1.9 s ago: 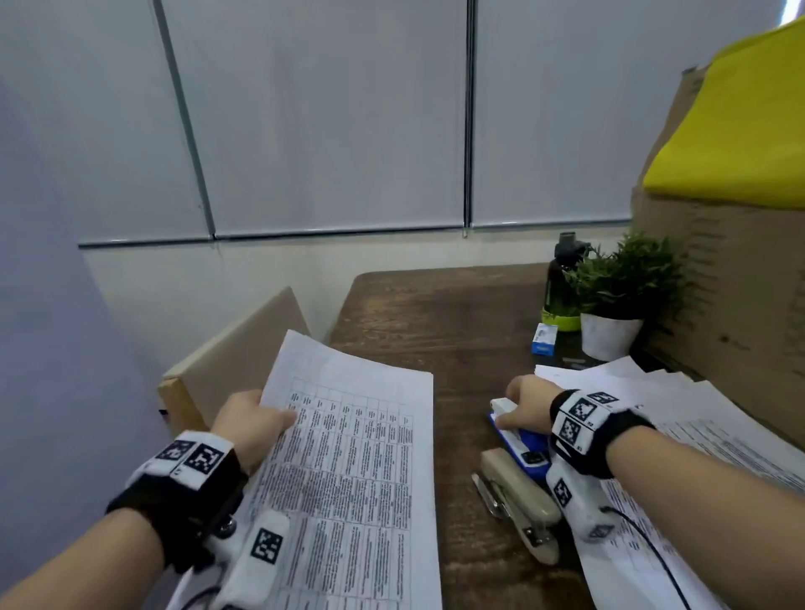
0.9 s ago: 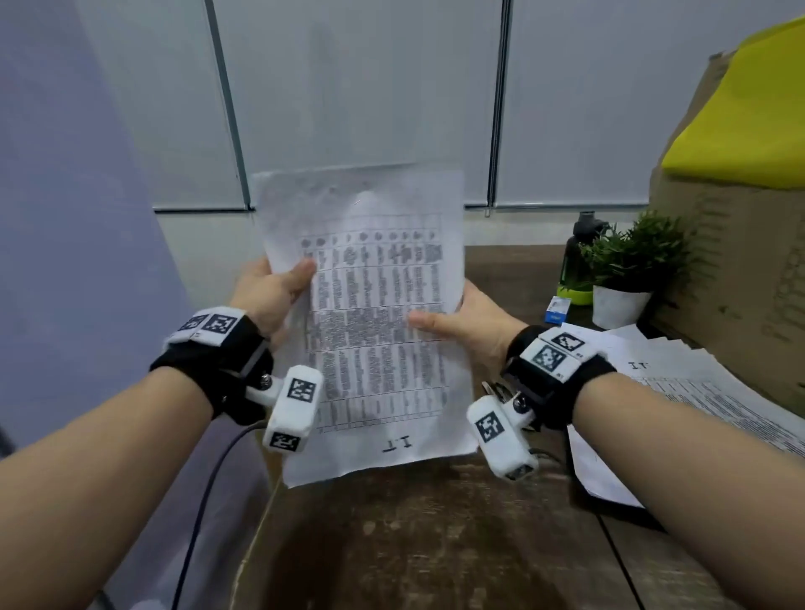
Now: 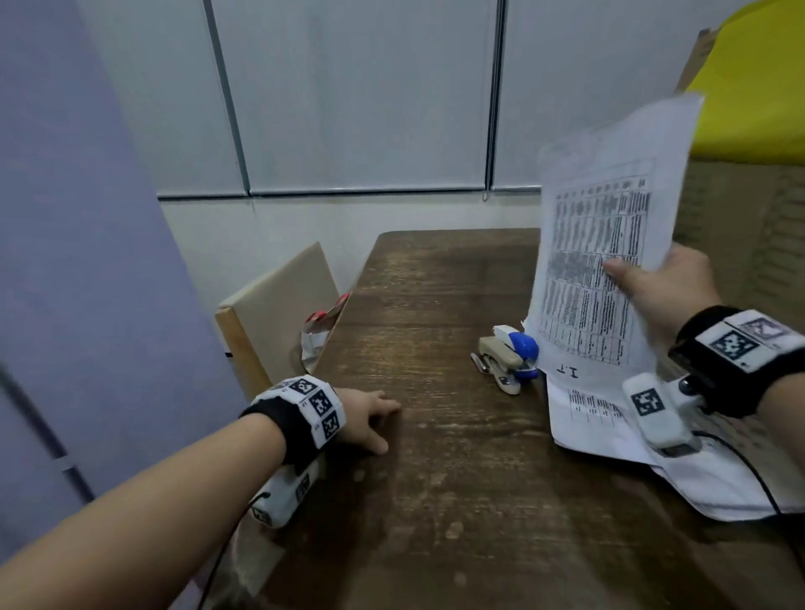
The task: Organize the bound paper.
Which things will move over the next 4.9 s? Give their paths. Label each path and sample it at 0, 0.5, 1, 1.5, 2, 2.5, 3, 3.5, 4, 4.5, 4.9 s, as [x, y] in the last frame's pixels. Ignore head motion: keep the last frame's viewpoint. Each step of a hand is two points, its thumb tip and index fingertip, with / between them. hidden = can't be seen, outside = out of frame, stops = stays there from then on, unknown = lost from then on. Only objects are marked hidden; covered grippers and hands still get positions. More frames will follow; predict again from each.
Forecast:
stapled paper set marked I.T: [601, 258] [596, 250] [473, 265] [467, 303] [582, 365] [582, 376] [566, 382] [576, 373] [511, 190] [394, 210] [432, 331]
thick stack of printed papers: [616, 428] [616, 428] [616, 428] [616, 428] [616, 428] [616, 428] [673, 398] [683, 378] [711, 226] [526, 228] [439, 303]
left hand: [385, 447]/[397, 401] [303, 451]/[326, 402] [378, 369]/[353, 337] [432, 301]/[424, 307] [523, 350]/[532, 347] [548, 378]/[523, 345] [536, 398]/[513, 346] [561, 386]/[498, 338] [463, 156]/[429, 161] [340, 192]/[310, 172] [393, 254]/[334, 207]
right hand: [607, 256]/[610, 246] [611, 253]/[615, 240] [507, 262]/[510, 246] [608, 322]/[626, 320] [658, 364]/[701, 364] [660, 363]/[702, 360] [631, 365]/[665, 371] [656, 369]/[643, 341] [639, 170]/[655, 128] [494, 189]/[511, 164] [504, 250]/[539, 210]

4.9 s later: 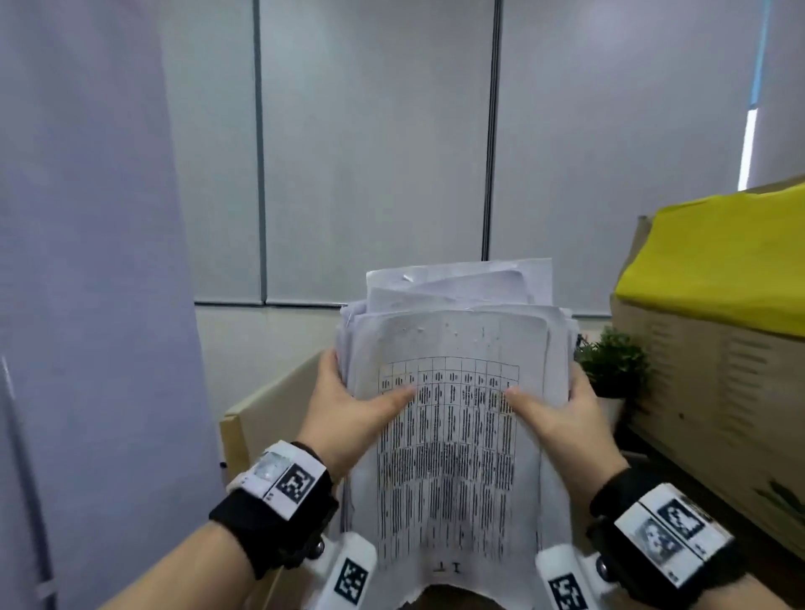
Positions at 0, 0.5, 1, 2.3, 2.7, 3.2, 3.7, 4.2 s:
stapled paper set marked I.T: [447, 459] [459, 466] [396, 430] [484, 408] [494, 378] [448, 391] [428, 364] [502, 381]
thick stack of printed papers: [459, 440] [464, 433] [397, 426] [476, 404] [485, 375] [438, 393] [420, 378] [496, 378]
left hand: [417, 391]/[370, 348] [427, 394]/[416, 343] [359, 345]/[351, 335] [446, 323]/[435, 308] [470, 311]/[446, 286] [387, 322]/[367, 329] [352, 352]/[369, 354] [408, 460]/[394, 395]
right hand: [504, 391]/[530, 361] [526, 395]/[528, 359] [487, 456]/[486, 421] [531, 376]/[534, 344] [523, 354]/[530, 343] [557, 474]/[534, 433] [507, 401]/[509, 393] [577, 416]/[584, 385]

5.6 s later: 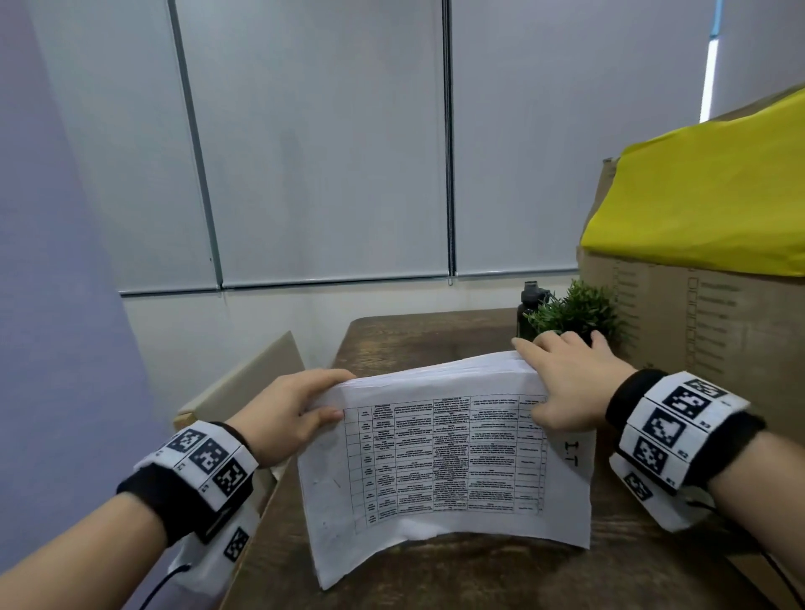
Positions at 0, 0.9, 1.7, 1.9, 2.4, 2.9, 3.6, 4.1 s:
stapled paper set marked I.T: [450, 459] [463, 398] [440, 420] [445, 420] [441, 417] [439, 359] [446, 412] [448, 492]
thick stack of printed papers: [450, 453] [450, 385] [439, 407] [445, 407] [441, 405] [438, 347] [447, 422] [454, 500]
left hand: [342, 408]/[369, 386] [398, 383]/[395, 380] [406, 352]/[353, 307] [408, 331]/[361, 250] [387, 320]/[369, 279] [387, 257]/[361, 252] [405, 414]/[391, 431] [369, 460]/[354, 476]
right hand: [522, 409]/[510, 337] [490, 336]/[491, 333] [483, 370]/[522, 313] [501, 319]/[533, 230] [497, 313]/[513, 252] [482, 296]/[495, 282] [506, 466]/[499, 456] [542, 455]/[547, 458]

